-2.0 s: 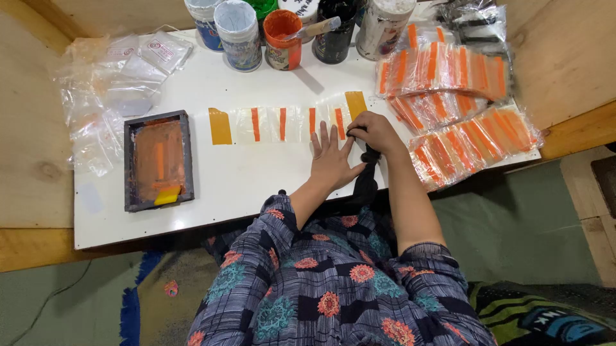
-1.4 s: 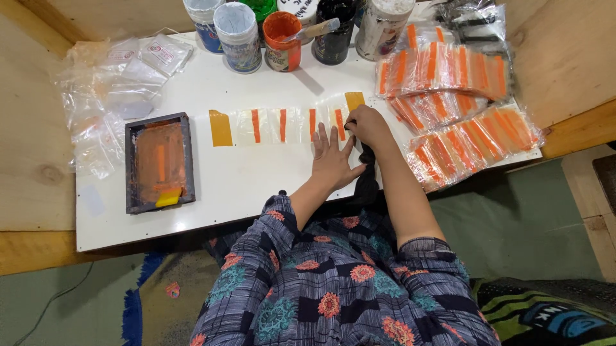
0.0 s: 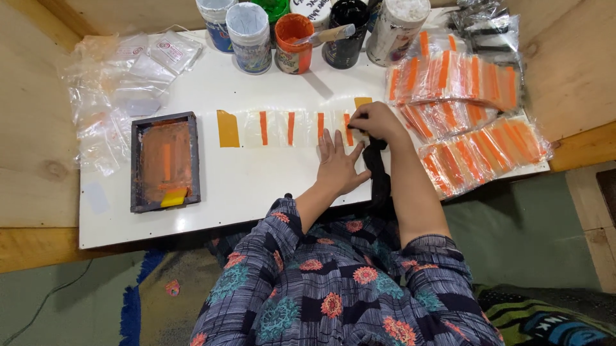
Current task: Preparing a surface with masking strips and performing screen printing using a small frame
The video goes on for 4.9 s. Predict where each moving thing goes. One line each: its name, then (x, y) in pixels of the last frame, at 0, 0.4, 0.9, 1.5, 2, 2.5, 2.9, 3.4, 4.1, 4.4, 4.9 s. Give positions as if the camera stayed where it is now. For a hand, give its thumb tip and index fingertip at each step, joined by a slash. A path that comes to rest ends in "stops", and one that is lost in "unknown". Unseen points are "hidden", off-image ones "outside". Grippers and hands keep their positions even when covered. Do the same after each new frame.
black cloth rag: (376, 168) (372, 169) (372, 175) (371, 167) (369, 169) (366, 159) (363, 156) (370, 157) (374, 179) (375, 178) (380, 172)
left hand: (371, 174)/(361, 145) (372, 175)/(362, 147) (371, 175)/(361, 147) (373, 175)/(361, 145) (371, 175)/(362, 145) (371, 174)/(360, 145) (371, 172)/(359, 145) (371, 172)/(358, 148) (376, 173)/(359, 151) (374, 175)/(357, 155) (369, 173)/(356, 172)
right hand: (351, 125)/(351, 121) (344, 131)/(344, 129) (343, 129)/(341, 128) (346, 131)/(340, 130) (343, 122)/(341, 128) (341, 116)/(339, 115) (340, 106)/(339, 104) (347, 116)/(344, 114) (348, 142)/(348, 145) (351, 148)/(353, 147) (364, 125)/(357, 122)

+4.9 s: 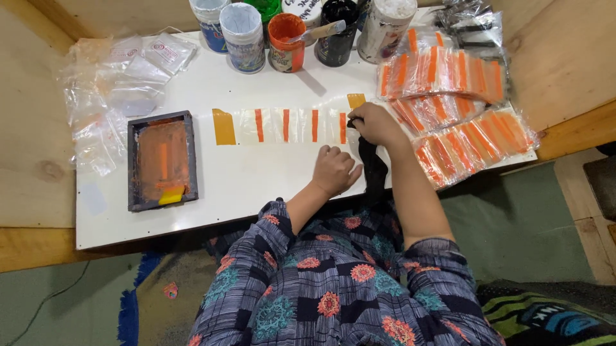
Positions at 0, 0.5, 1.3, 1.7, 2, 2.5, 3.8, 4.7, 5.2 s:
black cloth rag: (372, 165) (374, 179) (372, 185) (358, 184) (378, 183) (367, 175) (366, 158) stops
left hand: (362, 166)/(350, 167) (341, 158)/(341, 145) (334, 156)/(333, 143) (328, 155)/(328, 130) (328, 156)/(325, 124) (321, 145)/(328, 133) (237, 119)/(237, 121) (235, 120)/(233, 117) (236, 121)/(233, 115)
right hand: (356, 120)/(349, 117) (358, 136)/(351, 134) (359, 136)/(354, 137) (345, 138)/(341, 132) (335, 145)/(336, 149) (376, 141)/(373, 131) (358, 101)/(356, 100) (355, 118)/(358, 88) (349, 116)/(354, 90)

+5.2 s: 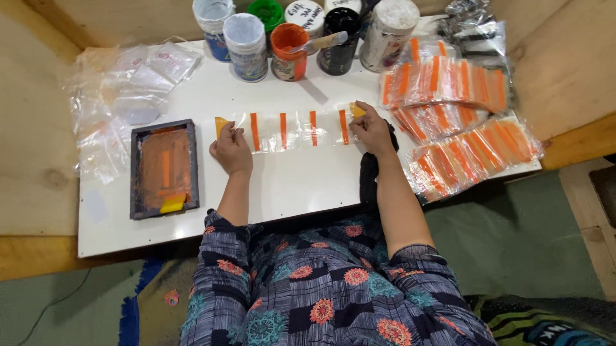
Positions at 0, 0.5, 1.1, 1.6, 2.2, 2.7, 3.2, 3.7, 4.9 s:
clear plastic strip with orange stripes: (297, 130) (298, 128) (298, 127) (298, 137) (303, 134) (393, 92) (484, 22) (455, 73) (447, 83)
left hand: (239, 131)/(236, 125) (237, 131)/(236, 126) (240, 132)/(233, 120) (242, 132)/(243, 127) (248, 129)/(246, 126) (331, 90)/(331, 90) (403, 29)/(382, 53) (394, 72)/(396, 68) (392, 103)/(386, 92)
right hand: (353, 127)/(358, 101) (353, 126)/(358, 101) (355, 125)/(353, 108) (354, 119)/(352, 117) (357, 112)/(355, 105) (466, 79)/(464, 82) (578, 11)/(572, 7) (519, 74)/(522, 72) (516, 94)/(516, 90)

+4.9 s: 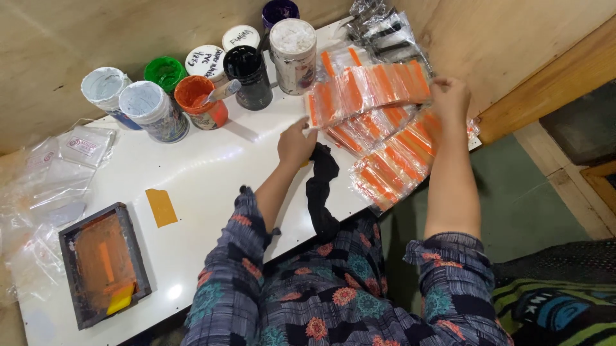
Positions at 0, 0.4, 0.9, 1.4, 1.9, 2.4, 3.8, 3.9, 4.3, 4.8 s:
black cloth rag: (320, 186) (324, 182) (294, 199) (272, 197) (270, 200) (273, 202) (232, 199) (223, 200) (226, 205) (204, 184)
left hand: (316, 131)/(308, 120) (319, 200)/(319, 187) (256, 189)/(259, 183) (241, 192)/(237, 186) (228, 190)/(230, 186) (237, 191)/(235, 184) (204, 213)/(188, 200) (197, 215)/(187, 200) (195, 214)/(165, 196) (199, 204)/(189, 201)
right hand: (432, 86)/(431, 82) (342, 168)/(341, 157) (267, 185)/(256, 172) (244, 188)/(231, 185) (240, 192)/(233, 182) (249, 190)/(242, 185) (234, 216)/(216, 213) (228, 215)/(210, 212) (185, 190)/(168, 192) (172, 182)/(160, 182)

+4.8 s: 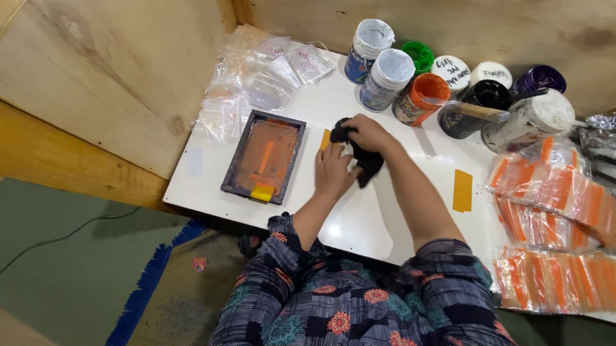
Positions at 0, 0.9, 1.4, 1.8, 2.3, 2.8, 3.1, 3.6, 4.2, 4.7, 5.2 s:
black cloth rag: (364, 154) (350, 109) stops
blank clear plastic strip: hidden (280, 98) (341, 103) (386, 163) (406, 176) (398, 172) (395, 169) (408, 167) (404, 170) (399, 173) (402, 175)
left hand: (359, 168)/(352, 158) (336, 147)/(329, 130) (340, 148)/(338, 138) (349, 155)/(348, 146) (380, 198)/(379, 182) (356, 164)/(353, 153) (358, 167)/(356, 164) (358, 155)/(363, 161) (355, 165)/(359, 166) (350, 174)/(352, 171) (360, 177)/(358, 168)
right hand: (347, 134)/(337, 127) (280, 109)/(281, 108) (357, 118)/(357, 111) (427, 178)/(424, 175) (440, 180)/(442, 171) (447, 175)/(450, 166) (435, 168)/(438, 156) (459, 167)/(460, 179) (462, 169)/(471, 173) (445, 182)/(455, 175) (449, 187)/(461, 175)

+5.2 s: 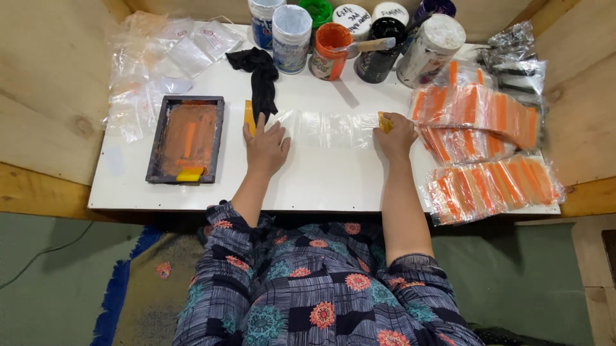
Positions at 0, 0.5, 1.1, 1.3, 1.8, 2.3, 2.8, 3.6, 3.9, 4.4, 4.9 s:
left hand: (287, 139)/(285, 132) (256, 110)/(258, 116) (286, 116)/(282, 113) (283, 117)/(270, 93) (271, 109)/(243, 86) (289, 133)/(286, 121) (287, 134)/(286, 121) (305, 121)/(303, 105) (302, 125)/(300, 110) (303, 124)/(295, 109) (314, 136)/(292, 111)
right hand: (376, 130)/(385, 117) (381, 129)/(383, 118) (381, 129)/(382, 119) (381, 130)/(381, 119) (382, 129)/(381, 119) (380, 128)/(380, 118) (382, 126)/(381, 119) (310, 121)/(311, 108) (303, 127)/(310, 113) (358, 123)/(376, 111) (344, 136)/(369, 116)

